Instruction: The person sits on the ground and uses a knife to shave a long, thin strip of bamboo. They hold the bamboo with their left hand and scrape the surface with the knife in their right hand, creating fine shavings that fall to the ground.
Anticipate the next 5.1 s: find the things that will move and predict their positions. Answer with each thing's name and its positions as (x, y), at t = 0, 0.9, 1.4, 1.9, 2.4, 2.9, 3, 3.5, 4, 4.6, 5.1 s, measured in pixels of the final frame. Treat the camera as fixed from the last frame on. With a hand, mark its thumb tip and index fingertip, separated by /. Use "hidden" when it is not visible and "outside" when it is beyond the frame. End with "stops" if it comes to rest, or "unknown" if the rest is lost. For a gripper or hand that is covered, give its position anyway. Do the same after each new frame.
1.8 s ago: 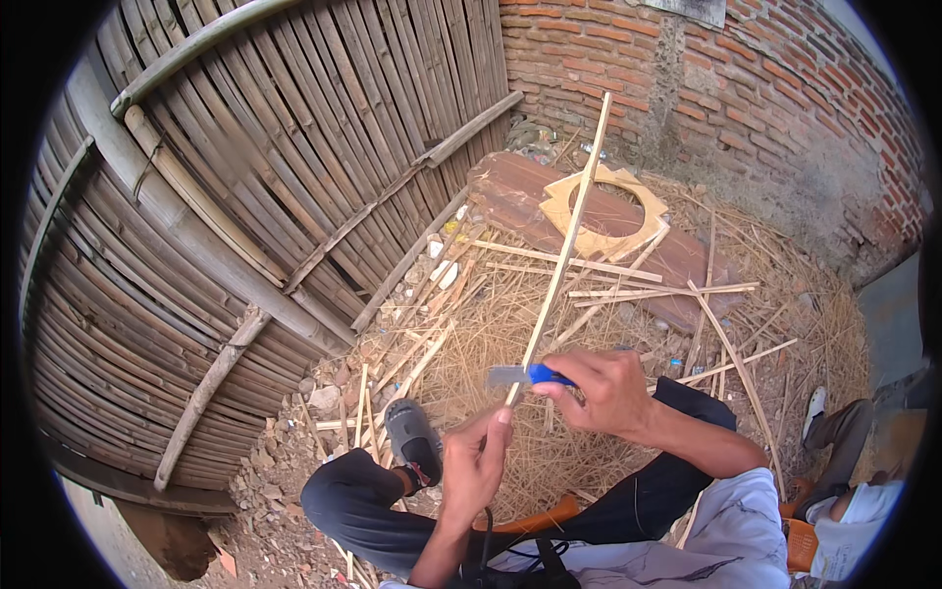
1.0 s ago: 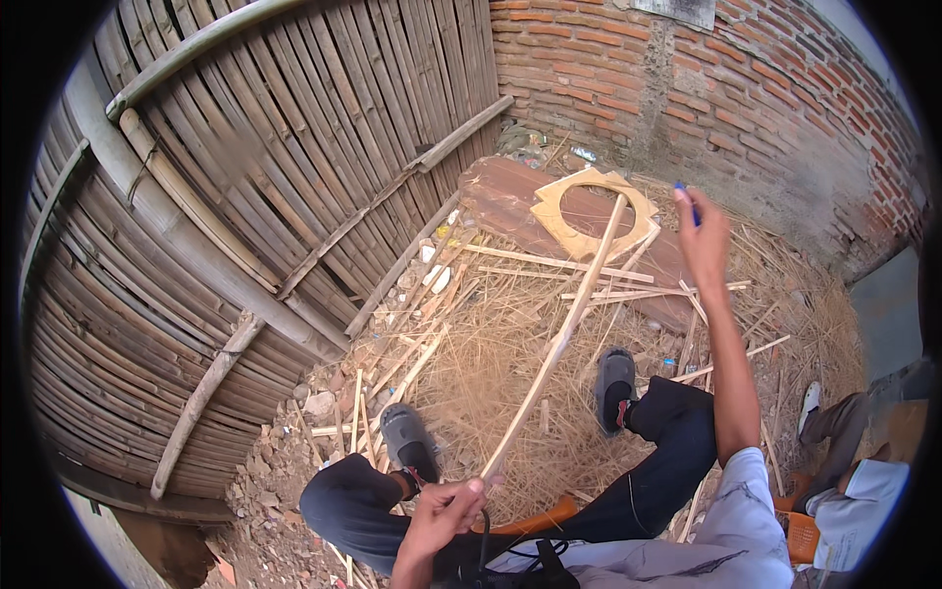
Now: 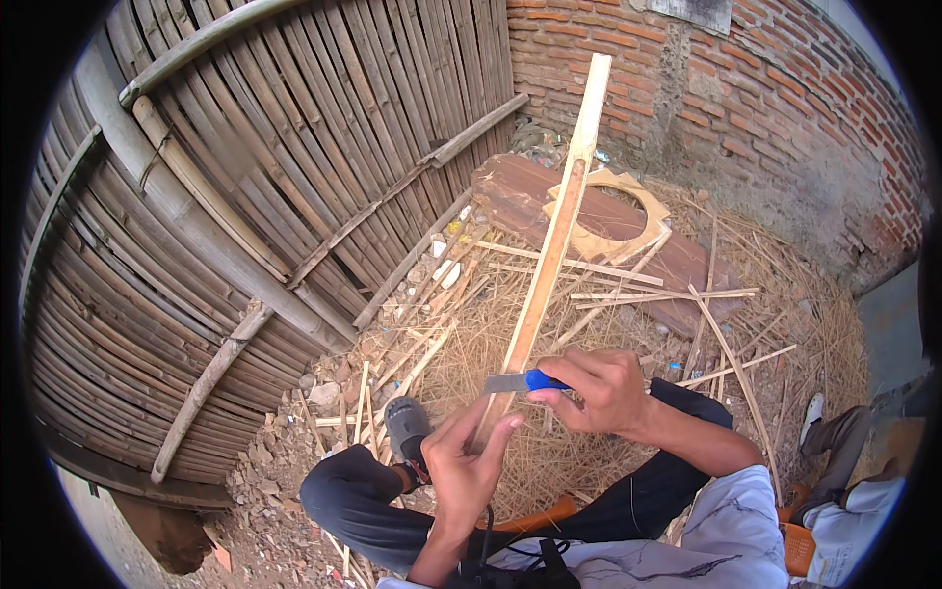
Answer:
long bamboo strip: (548, 268) (518, 329) (556, 267) (559, 273) (533, 295) (553, 273) (556, 274) (552, 328) (501, 384) (480, 354) (543, 332)
blue-handled knife: (537, 380) (642, 255) (537, 380) (542, 375) (571, 336) (535, 380) (540, 377) (607, 271) (705, 189) (667, 312) (587, 400)
left hand: (514, 419)/(490, 393) (473, 455)/(462, 442) (507, 415)/(494, 397) (509, 415)/(501, 400) (482, 435)/(485, 425) (501, 421)/(509, 407) (498, 425)/(507, 411) (477, 467)/(495, 459) (454, 479)/(449, 470) (437, 483)/(433, 475) (482, 474)/(480, 463)
right hand: (533, 397)/(543, 370) (634, 257)/(637, 253) (532, 397)/(542, 371) (540, 389)/(554, 364) (562, 351)/(572, 330) (534, 395)/(543, 372) (541, 390)/(553, 369) (600, 280)/(610, 263) (697, 187)/(699, 195) (652, 323)/(645, 317) (589, 424)/(571, 393)

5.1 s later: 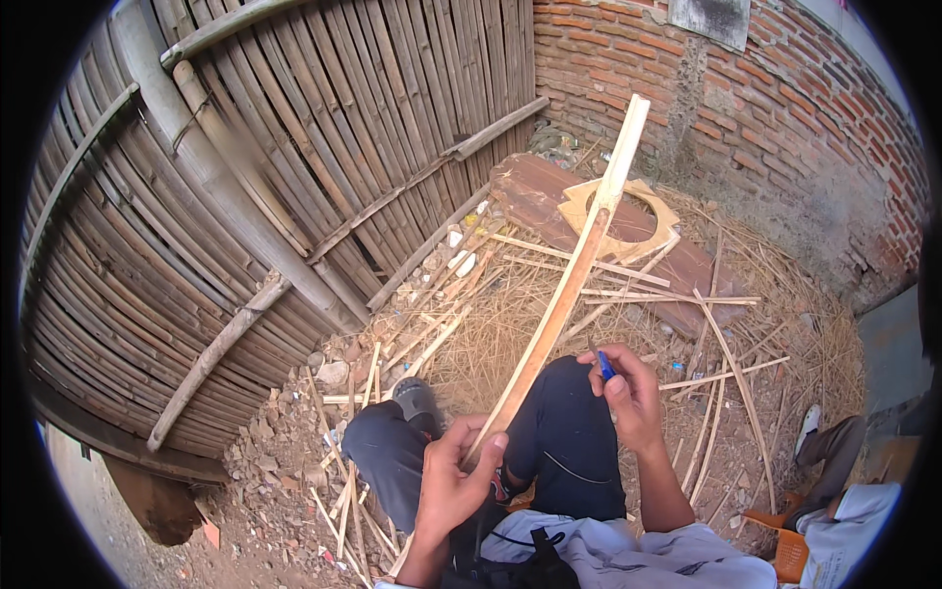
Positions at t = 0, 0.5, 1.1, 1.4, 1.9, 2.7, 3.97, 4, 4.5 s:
long bamboo strip: (564, 300) (583, 300) (561, 358) (559, 359) (517, 324) (519, 377) (544, 331) (547, 331) (579, 322)
blue-handled knife: (603, 362) (557, 399) (636, 295) (632, 301) (668, 289) (617, 323) (595, 311) (605, 306) (694, 269)
left hand: (500, 434)/(498, 425) (524, 429)/(520, 414) (506, 447)/(513, 441) (503, 445)/(507, 438) (463, 415)/(457, 405) (454, 433)/(450, 421) (504, 395)/(481, 349) (501, 398)/(474, 345) (429, 450)/(386, 413)
right hand: (606, 381)/(588, 359) (542, 416)/(555, 390) (626, 295)/(636, 289) (624, 307)/(626, 303) (647, 287)/(641, 280) (633, 330)/(613, 317) (565, 308)/(545, 316) (571, 303)/(551, 313) (677, 256)/(667, 256)

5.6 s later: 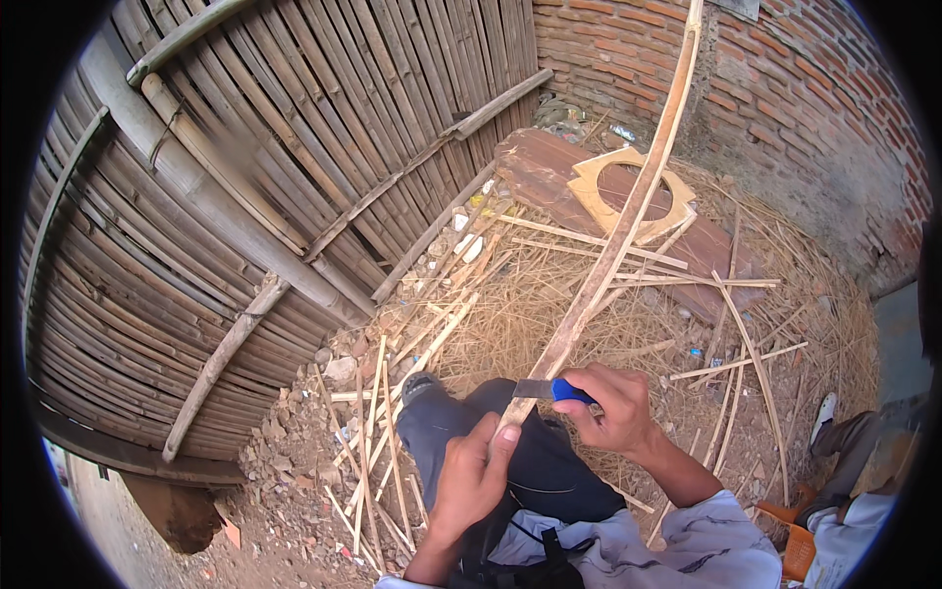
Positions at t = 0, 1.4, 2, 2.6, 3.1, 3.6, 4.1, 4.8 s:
long bamboo strip: (627, 224) (619, 250) (592, 274) (607, 256) (621, 313) (614, 262) (626, 273) (619, 306)
blue-handled knife: (564, 389) (569, 387) (624, 303) (567, 377) (691, 262) (592, 364) (605, 344) (611, 351)
left hand: (510, 423)/(502, 451) (509, 438)/(510, 459) (497, 447)/(492, 462) (506, 438)/(499, 454) (496, 465)/(489, 479) (497, 436)/(498, 474) (507, 431)/(503, 421) (545, 413)/(528, 405)
right hand: (548, 406)/(563, 381) (557, 400)/(571, 380) (631, 300)/(637, 302) (554, 389)/(568, 369) (681, 265)/(676, 264) (582, 372)/(579, 355) (563, 357)/(564, 336) (578, 359)/(571, 358)

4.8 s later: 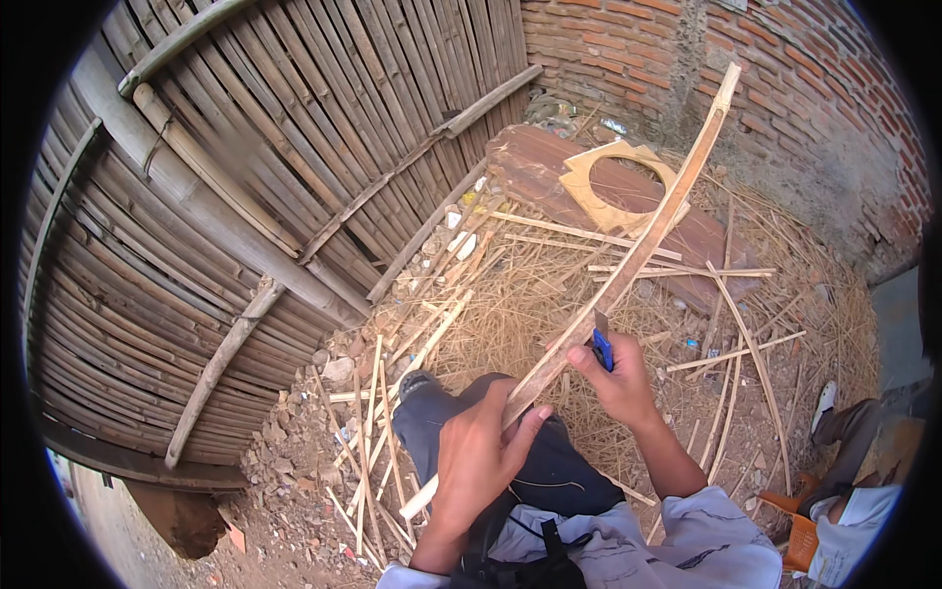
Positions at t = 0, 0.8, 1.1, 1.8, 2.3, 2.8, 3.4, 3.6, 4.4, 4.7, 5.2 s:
long bamboo strip: (606, 297) (623, 231) (616, 231) (592, 250) (591, 246) (596, 248) (566, 254) (587, 249) (592, 263) (578, 291) (575, 345)
blue-handled knife: (601, 343) (562, 388) (559, 390) (594, 345) (544, 388) (546, 384) (600, 353) (563, 394) (575, 362) (595, 327) (730, 225)
left hand: (535, 407)/(518, 399) (534, 405)/(528, 406) (530, 405)/(534, 399) (516, 418)/(511, 423) (526, 409)/(507, 416) (519, 408)/(510, 414) (493, 425)/(490, 436) (507, 427)/(501, 432) (508, 437)/(497, 444) (493, 456)/(479, 466) (470, 494)/(459, 502)
right hand: (567, 352)/(560, 351) (548, 404)/(560, 368) (550, 408)/(555, 371) (580, 358)/(585, 331) (536, 403)/(543, 375) (537, 397)/(547, 370) (585, 362)/(590, 340) (548, 408)/(554, 381) (558, 370)/(572, 348) (580, 332)/(591, 315) (724, 219)/(715, 225)

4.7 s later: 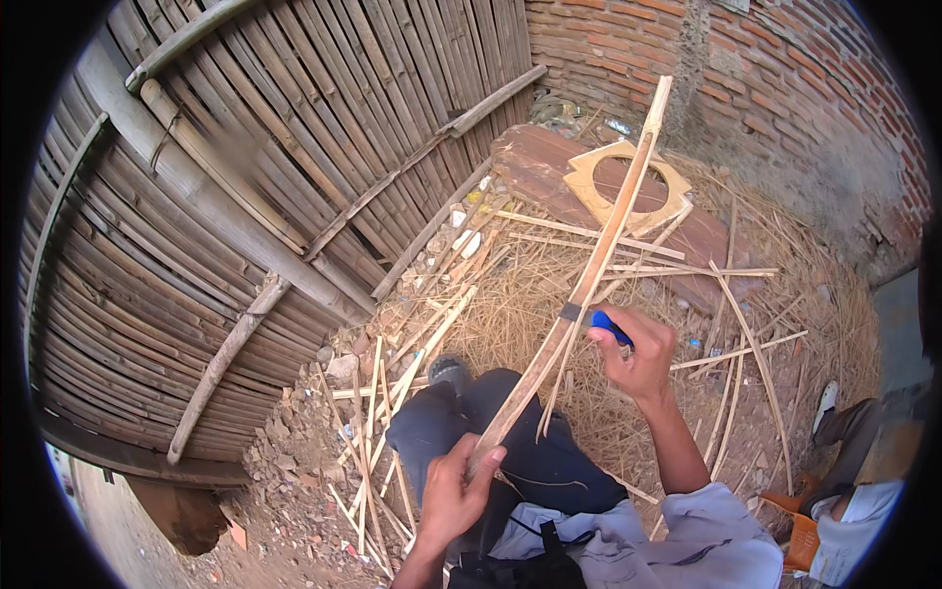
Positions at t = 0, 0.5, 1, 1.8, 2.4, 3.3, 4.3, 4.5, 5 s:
long bamboo strip: (586, 287) (582, 340) (591, 272) (607, 246) (607, 235) (595, 258) (588, 300) (588, 262) (606, 247)
blue-handled knife: (602, 322) (734, 225) (656, 305) (570, 388) (550, 393) (587, 355) (690, 258) (589, 351) (557, 384)
left hand: (501, 449)/(486, 459) (475, 488)/(464, 496) (498, 438)/(486, 443) (536, 411)/(520, 405) (539, 408)/(528, 401) (511, 428)/(505, 438) (507, 444)/(492, 456) (508, 425)/(497, 442) (519, 418)/(515, 441)
right hand: (588, 327)/(598, 310) (729, 219)/(719, 225) (640, 305)/(624, 292) (556, 400)/(568, 377) (540, 406)/(554, 380) (570, 367)/(585, 349) (670, 260)/(674, 263) (574, 362)/(587, 347) (541, 400)/(561, 376)

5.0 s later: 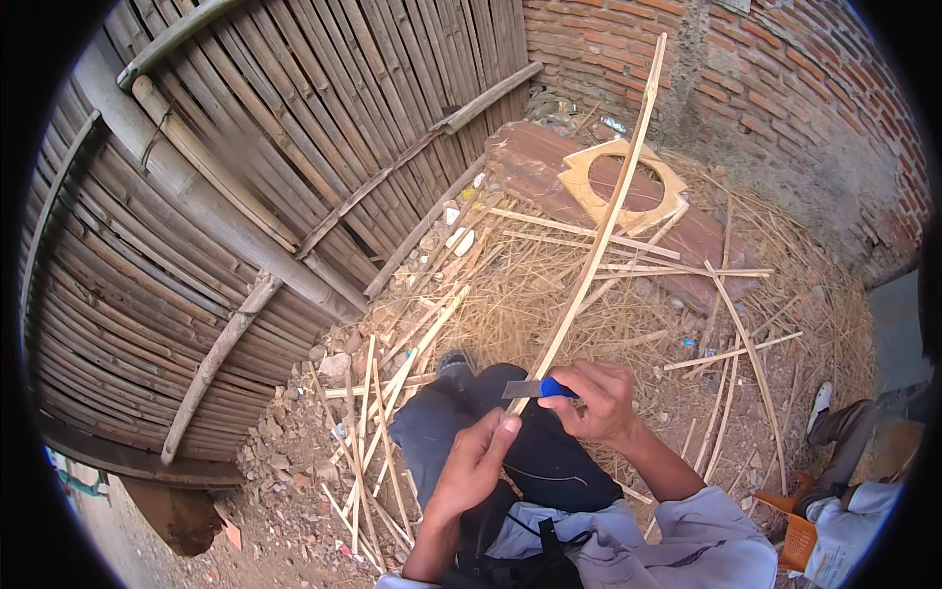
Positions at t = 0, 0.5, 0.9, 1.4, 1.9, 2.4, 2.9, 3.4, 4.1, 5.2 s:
long bamboo strip: (601, 247) (618, 296) (599, 292) (611, 295) (616, 276) (598, 325) (583, 329) (532, 284) (537, 307) (467, 224)
blue-handled knife: (551, 387) (671, 276) (670, 284) (625, 325) (585, 367) (661, 272) (671, 224) (641, 288) (669, 236) (653, 286)
left hand: (512, 421)/(508, 443) (498, 458)/(497, 476) (481, 454)/(479, 475) (486, 456)/(475, 481) (502, 450)/(494, 464) (485, 478)/(472, 489) (467, 475)/(454, 485) (403, 445)/(386, 450) (393, 439)/(377, 442) (414, 408)/(409, 427)
right hand: (534, 403)/(554, 379) (667, 272)/(668, 269) (660, 288)/(661, 287) (606, 332)/(621, 319) (565, 381)/(584, 362) (653, 275)/(658, 266) (668, 226)/(665, 231) (628, 307)/(634, 293) (641, 236)/(633, 230) (639, 301)/(638, 287)

